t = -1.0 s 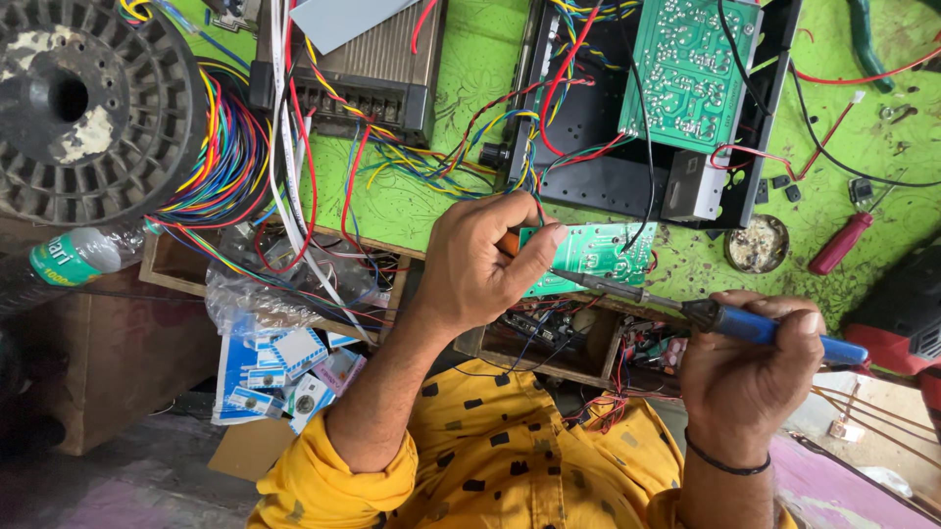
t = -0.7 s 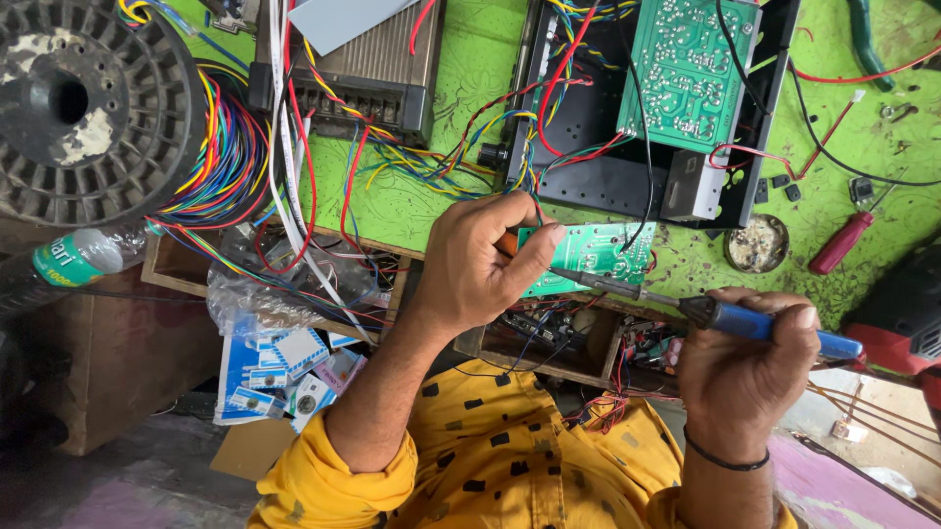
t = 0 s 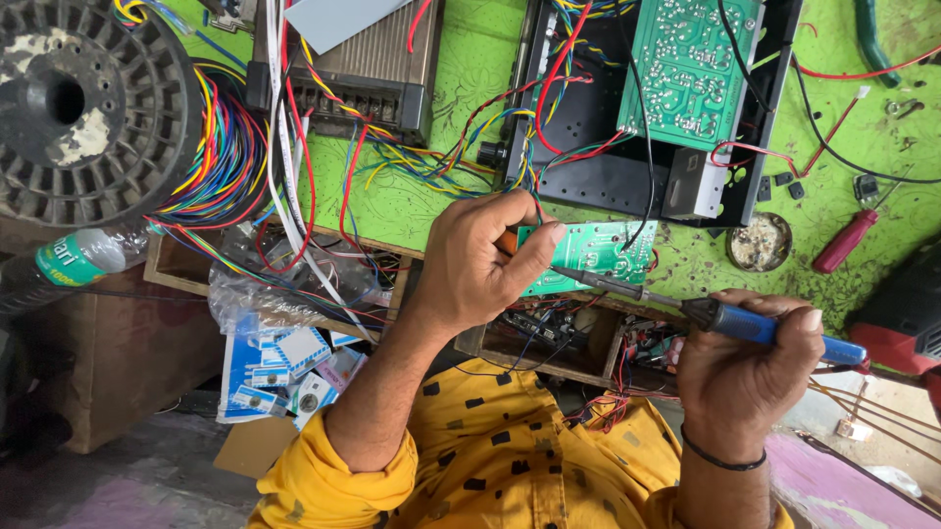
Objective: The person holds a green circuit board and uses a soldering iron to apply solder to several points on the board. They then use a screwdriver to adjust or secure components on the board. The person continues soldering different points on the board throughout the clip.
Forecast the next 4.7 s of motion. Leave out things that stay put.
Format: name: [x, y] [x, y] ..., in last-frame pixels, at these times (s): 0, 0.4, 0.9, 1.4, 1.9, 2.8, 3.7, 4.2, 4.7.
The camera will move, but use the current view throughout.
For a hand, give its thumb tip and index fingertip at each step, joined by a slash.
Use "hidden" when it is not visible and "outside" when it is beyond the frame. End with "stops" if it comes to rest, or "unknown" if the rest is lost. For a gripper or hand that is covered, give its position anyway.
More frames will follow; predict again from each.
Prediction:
blue-handled soldering iron: [712, 314] [709, 314] [708, 316] [711, 317] [705, 315] [710, 315] [933, 365] [885, 348] [872, 445]
right hand: [813, 324]/[764, 330] [811, 325]/[756, 328] [817, 328]/[761, 331] [818, 328]/[758, 332] [812, 325]/[757, 330] [817, 324]/[762, 329] outside outside/[915, 379] [864, 452]/[876, 421]

